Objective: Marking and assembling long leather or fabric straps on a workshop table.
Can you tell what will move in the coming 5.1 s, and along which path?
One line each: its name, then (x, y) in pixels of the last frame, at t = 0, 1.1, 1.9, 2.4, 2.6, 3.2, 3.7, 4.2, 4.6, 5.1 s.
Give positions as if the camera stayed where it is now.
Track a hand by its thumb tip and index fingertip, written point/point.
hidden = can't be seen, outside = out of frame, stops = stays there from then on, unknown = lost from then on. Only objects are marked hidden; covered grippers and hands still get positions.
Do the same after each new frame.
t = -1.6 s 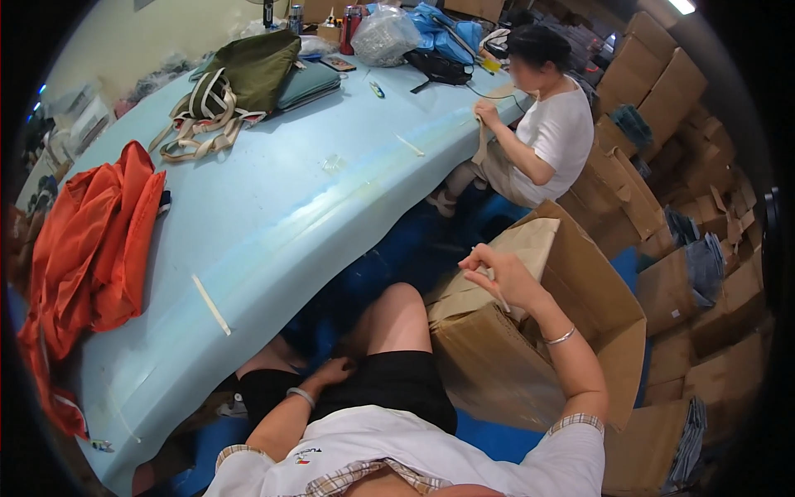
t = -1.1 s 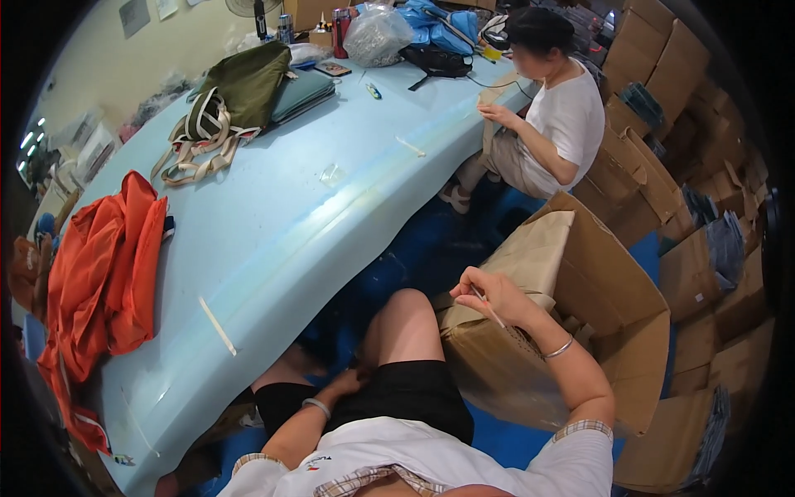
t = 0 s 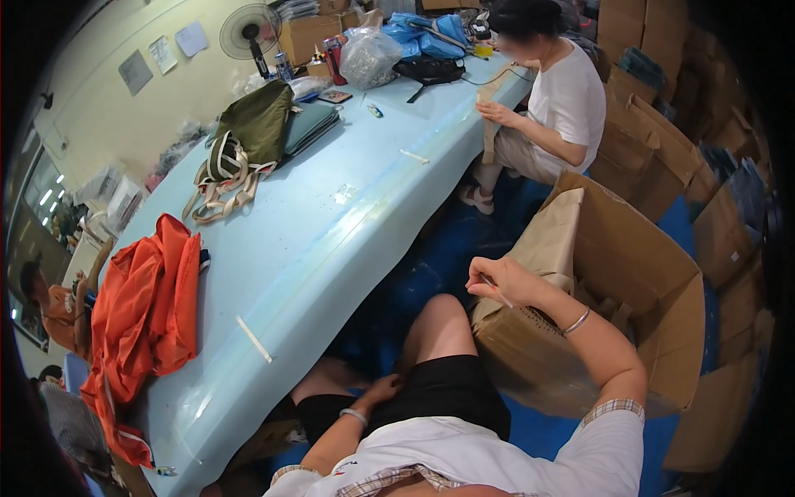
thin white marking pen: (496, 291) (497, 309) (494, 295) (492, 287) (499, 295) (504, 301) (488, 285) (499, 302) stops
left hand: (401, 385)/(402, 379) (425, 268)/(430, 258) (240, 263)/(367, 234) (171, 412)/(227, 410) (202, 462)/(249, 467) (206, 439)/(252, 452) (248, 396)/(294, 404) (372, 263)/(408, 267) (407, 316)/(416, 315) (410, 378)/(410, 373)

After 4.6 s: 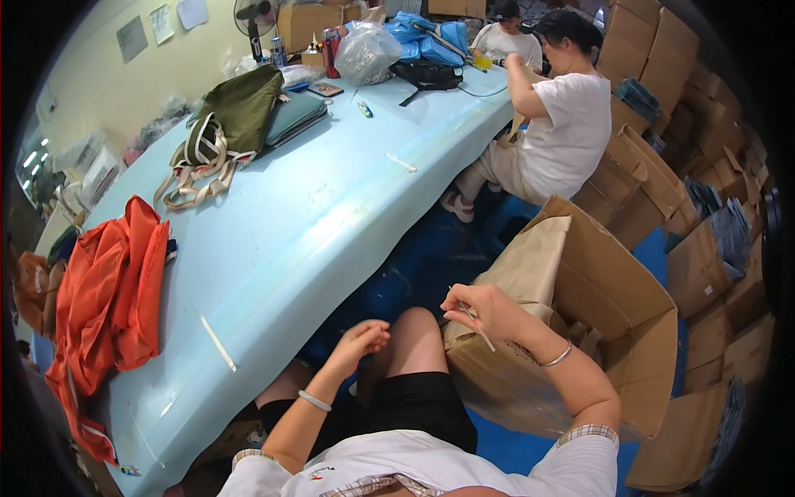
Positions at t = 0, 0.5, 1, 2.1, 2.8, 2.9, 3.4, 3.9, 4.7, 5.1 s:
left hand: (376, 328)/(385, 327) (374, 387)/(374, 382) (373, 389)/(373, 384) (380, 389)/(380, 384) (378, 392)/(383, 388) (379, 391)/(384, 387) (378, 390)/(382, 386) (378, 387)/(382, 384) (384, 388)/(385, 385) (385, 388)/(386, 387)

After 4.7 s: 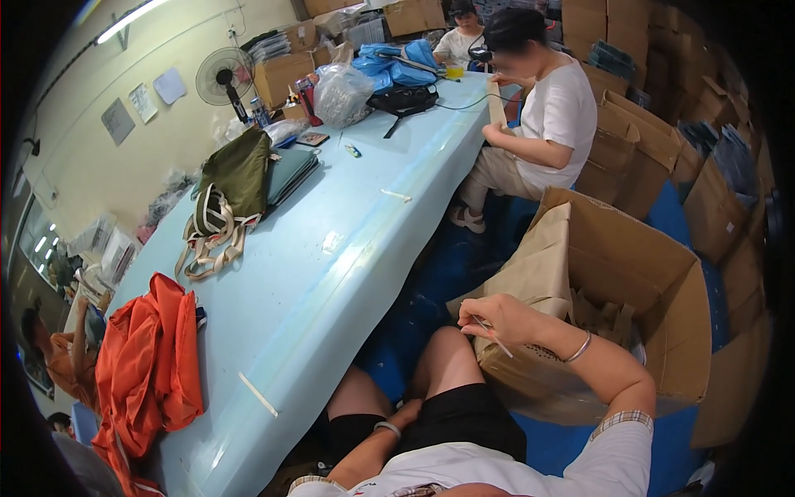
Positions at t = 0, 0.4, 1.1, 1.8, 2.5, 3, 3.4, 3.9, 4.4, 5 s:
thin white marking pen: (491, 333) (491, 335) (487, 345) (489, 347) (487, 349) (502, 239) (460, 195) (485, 150) hidden hidden
long beige strap: (497, 109) (497, 109) (497, 109) (444, 163) (448, 164) (452, 164) (445, 167) (439, 180) (406, 245) (334, 333)
left hand: (430, 410)/(431, 407) (431, 410)/(432, 408) (436, 234)/(426, 219) (435, 179)/(441, 177) (435, 202)/(439, 205) (445, 223)/(445, 222) (448, 221)/(450, 221) (442, 224)/(445, 222) (400, 304)/(404, 310) (313, 423)/(320, 416)
right hand: (465, 331)/(468, 320) (466, 332)/(468, 321) (463, 341)/(463, 331) (464, 346)/(469, 336) (464, 345)/(469, 336) (479, 242)/(486, 241) (444, 201)/(457, 194) (451, 140)/(471, 134) (438, 154)/(461, 151) (420, 164)/(438, 158)

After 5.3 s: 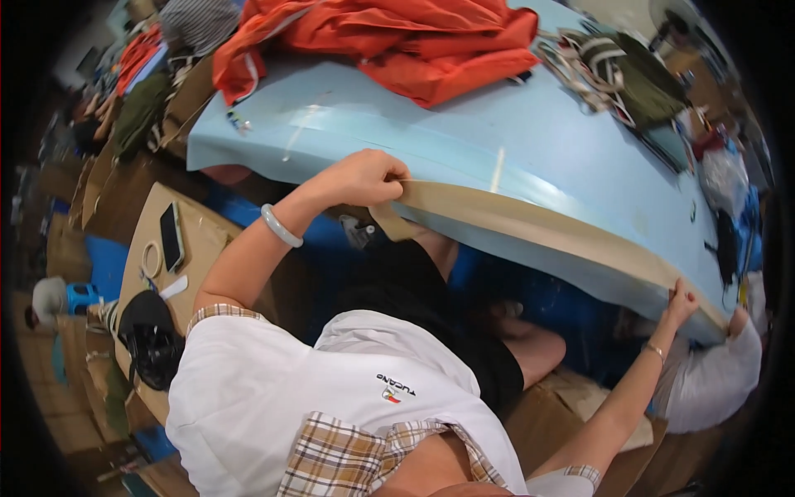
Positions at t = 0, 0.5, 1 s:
long beige strap: (550, 229) (501, 184) (471, 168)
left hand: (393, 191)/(403, 191) (353, 135)/(351, 137) (313, 116)/(314, 110)
right hand: (680, 276)/(688, 288) (631, 221)/(638, 224) (495, 189)/(497, 181)

